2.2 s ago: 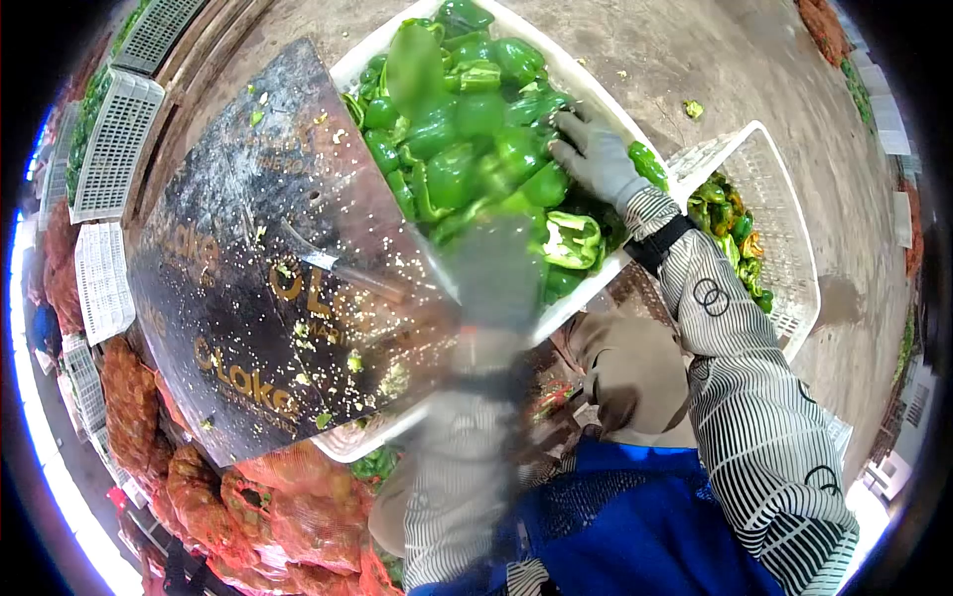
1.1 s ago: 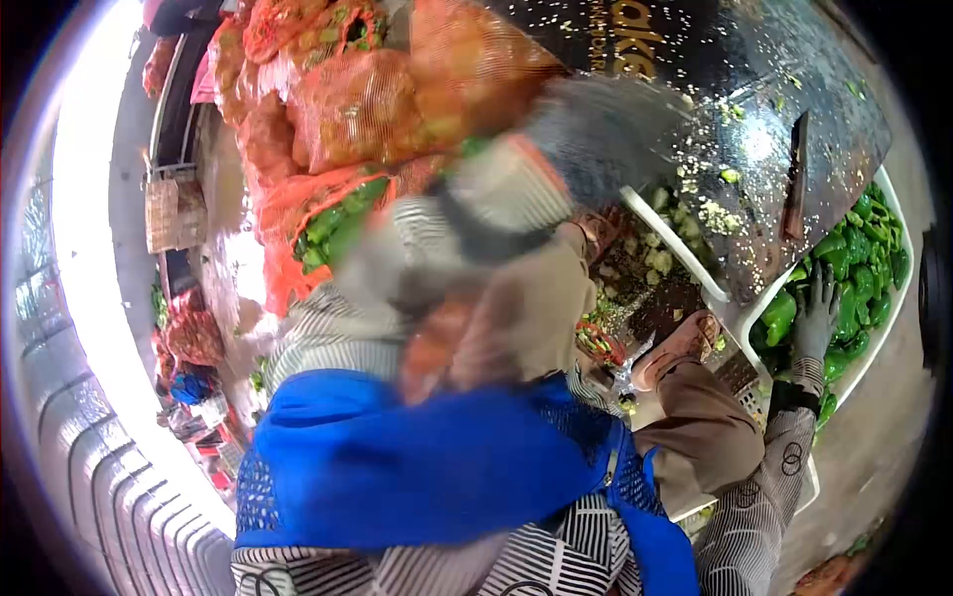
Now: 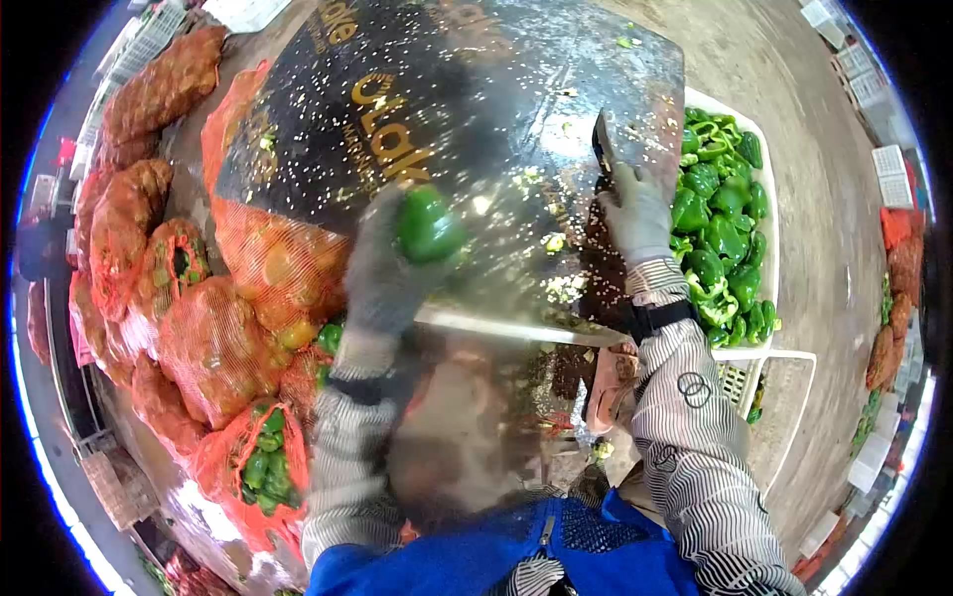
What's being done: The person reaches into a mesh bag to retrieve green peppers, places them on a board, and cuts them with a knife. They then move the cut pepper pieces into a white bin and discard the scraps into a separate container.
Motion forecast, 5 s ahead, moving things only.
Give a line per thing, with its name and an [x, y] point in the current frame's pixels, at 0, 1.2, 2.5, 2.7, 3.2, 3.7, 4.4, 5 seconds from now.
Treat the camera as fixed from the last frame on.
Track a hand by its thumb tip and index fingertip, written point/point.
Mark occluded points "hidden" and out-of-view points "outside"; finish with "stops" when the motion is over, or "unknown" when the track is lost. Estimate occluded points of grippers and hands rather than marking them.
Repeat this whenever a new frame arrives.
knife with wooden handle: [605, 161] hidden [541, 194] [522, 199] hidden hidden [517, 224] [514, 186]
green bell pepper: [429, 226] [516, 202] [537, 178] stops
green bell pepper: hidden hidden [364, 352] [351, 327] [470, 219] [492, 219] [470, 156] [470, 156]
left hand: [450, 248]/[408, 187] [511, 228]/[511, 187] [361, 365]/[347, 360] [362, 344]/[340, 318] [499, 243]/[461, 211] [495, 250]/[461, 223] [402, 212]/[383, 206] [377, 398]/[358, 386]
right hand: [610, 191]/[619, 167] [536, 282]/[538, 245] [529, 238]/[538, 215] [528, 240]/[542, 210] [508, 276]/[513, 237] [527, 286]/[525, 256] [518, 267]/[511, 220] [498, 239]/[501, 228]

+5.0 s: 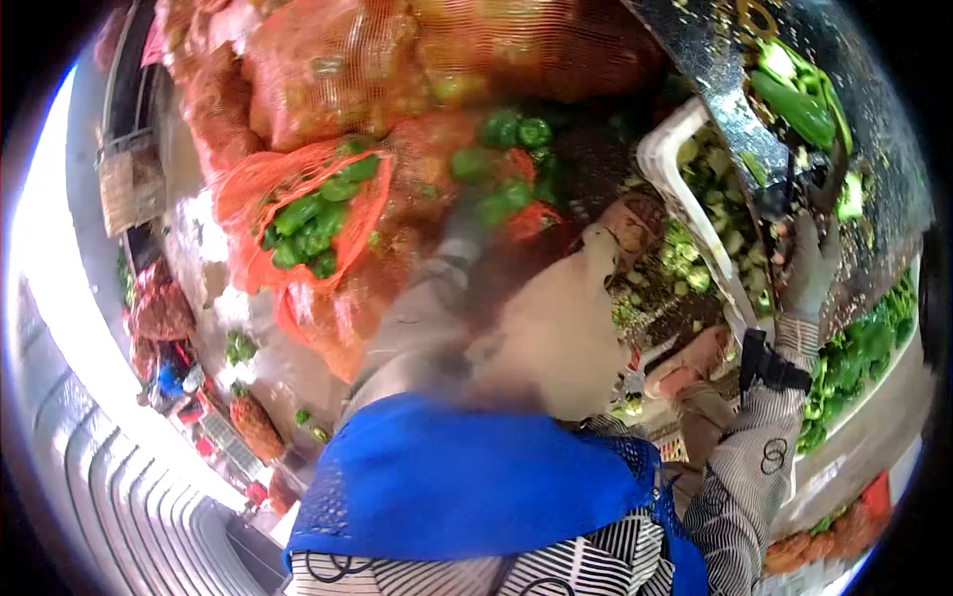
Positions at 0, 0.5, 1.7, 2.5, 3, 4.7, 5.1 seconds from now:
knife with wooden handle: [831, 182] [828, 184] hidden [790, 219] [794, 207] hidden [824, 165]
green bell pepper: hidden [551, 152] [778, 109] [825, 52] stops
green bell pepper: hidden hidden hidden hidden hidden [744, 129] [810, 88]
left hand: [500, 211]/[488, 186] [564, 162]/[546, 121] [789, 155]/[787, 62] [742, 5]/outside [563, 191]/[553, 157] [753, 121]/[749, 101] [794, 62]/[767, 11]
right hand: [803, 210]/[804, 201] [805, 212]/[817, 198] [811, 196]/[819, 184] [775, 259]/[789, 238] [778, 255]/[780, 237] [748, 258]/[776, 224] [792, 201]/[808, 176]

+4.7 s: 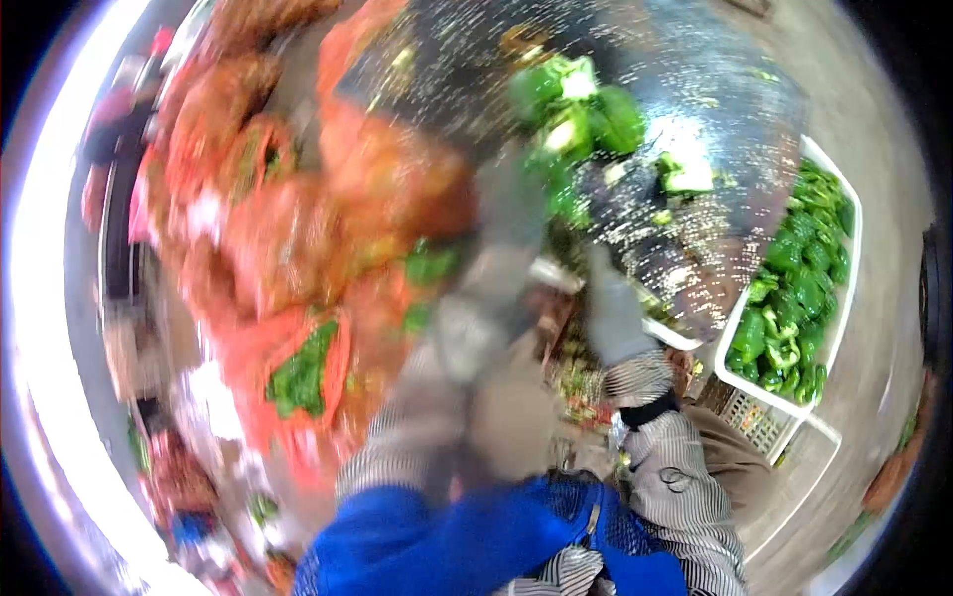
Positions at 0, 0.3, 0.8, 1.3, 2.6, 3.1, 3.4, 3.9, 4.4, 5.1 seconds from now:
knife with wooden handle: hidden [634, 159] [680, 173] [678, 170] [653, 170] [610, 157] [593, 163] [655, 185] [704, 207] [729, 181]
green bell pepper: [560, 186] [602, 109] [607, 117] stops
green bell pepper: hidden hidden hidden [364, 329] [479, 224] [566, 128] [556, 127] [569, 127] [579, 135] [567, 139]
left hand: [542, 181]/[536, 168] [555, 109]/[518, 89] [308, 332]/[295, 327] [367, 330]/[355, 316] [497, 250]/[445, 183] [571, 126]/[567, 102] [576, 141]/[566, 101] [578, 135]/[544, 99] [596, 147]/[550, 97] [507, 106]/[519, 94]
right hand: [593, 279]/[597, 240] [607, 213]/[621, 183] [635, 205]/[669, 191] [635, 202]/[672, 186] [626, 211]/[662, 181] [615, 213]/[622, 179] [595, 208]/[605, 173] [577, 197]/[587, 167] [697, 243]/[726, 202] [605, 179]/[602, 143]

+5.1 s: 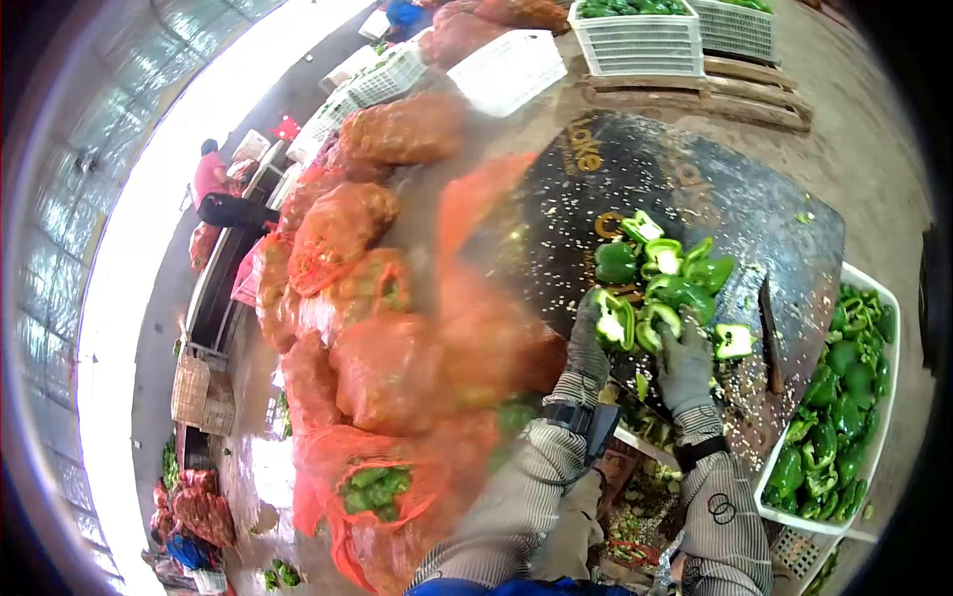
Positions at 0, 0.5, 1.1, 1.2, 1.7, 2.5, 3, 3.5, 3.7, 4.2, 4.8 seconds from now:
green bell pepper: [637, 323] [659, 414] [738, 436] [745, 438] [709, 419] hidden hidden hidden hidden hidden hidden
left hand: [594, 298]/[604, 284] [643, 377]/[651, 337] [745, 452]/[744, 388] [751, 462]/[752, 407] [730, 393]/[718, 347] [697, 338]/[687, 314] [697, 363]/[684, 335] [785, 486]/[800, 436] [772, 483]/[779, 454] [731, 471]/[748, 457] [754, 361]/[751, 332]
right hand: [664, 354]/[664, 324] [657, 453]/[664, 395] [708, 493]/[709, 461] [718, 499]/[716, 463] [718, 457]/[728, 425] [844, 460]/[869, 425] [797, 445]/[807, 414] [805, 413]/[790, 404] [795, 424]/[779, 411] [823, 398]/[812, 395] [837, 454]/[859, 426]

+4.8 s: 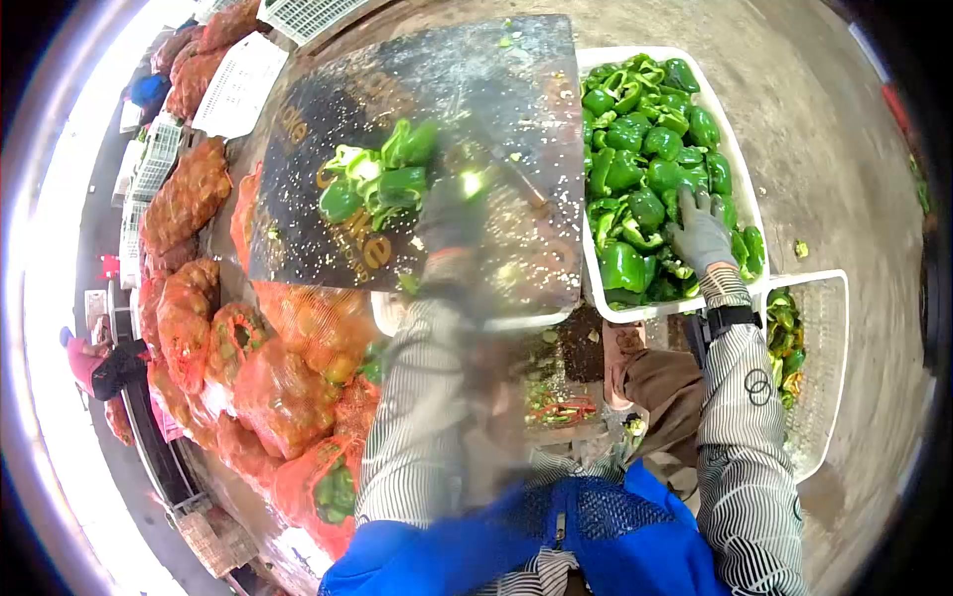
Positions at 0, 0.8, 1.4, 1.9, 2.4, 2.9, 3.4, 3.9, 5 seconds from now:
green bell pepper: [471, 183] [515, 252] [470, 286] hidden hidden hidden hidden hidden hidden
green bell pepper: [399, 189] [399, 189] [399, 189] [399, 189] [401, 187] [456, 180] [430, 225] [436, 250] [486, 226]
left hand: [484, 197]/[463, 175] [511, 282]/[500, 232] [453, 303]/[469, 273] [510, 283]/[505, 263] [402, 205]/[389, 185] [439, 192]/[416, 177] [453, 245]/[444, 207] [443, 246]/[429, 203] [488, 239]/[472, 207]
right hand: [674, 221]/[685, 182] [502, 201]/[487, 215] [433, 232]/[425, 248] [602, 146]/[606, 146] [677, 209]/[667, 164] [641, 181]/[633, 143] [471, 237]/[456, 211] [442, 269]/[436, 238] [486, 255]/[479, 205]

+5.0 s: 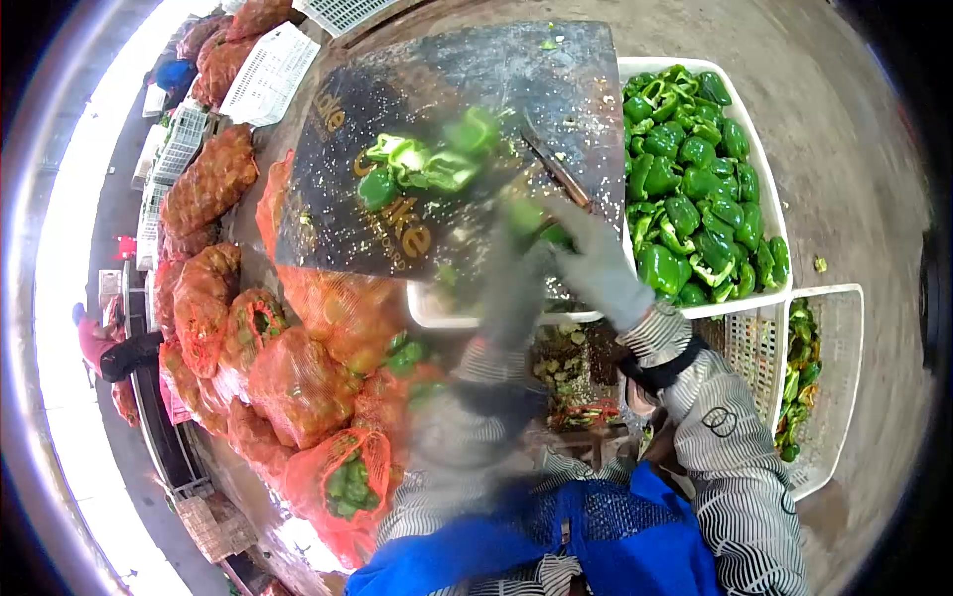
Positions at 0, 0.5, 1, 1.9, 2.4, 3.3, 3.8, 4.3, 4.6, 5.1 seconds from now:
green bell pepper: [410, 159] [410, 159] [410, 159] [410, 151] [445, 191] [540, 273] [515, 276] [510, 245] [695, 174] [659, 182]
left hand: [546, 228]/[528, 198] [483, 176]/[468, 162] [569, 277]/[572, 250] [437, 143]/[405, 143] [469, 188]/[435, 184] [547, 290]/[528, 226] [509, 315]/[505, 228] [505, 282]/[500, 253] [492, 297]/[485, 277] [395, 177]/[364, 164]
right hand: [543, 244]/[538, 195] [719, 213]/[727, 185] [563, 264]/[557, 214] [683, 229]/[675, 187] [675, 207]/[678, 174] [526, 213]/[507, 237] [492, 233]/[473, 222] [525, 205]/[516, 197] [722, 142]/[699, 139] [683, 207]/[684, 169]

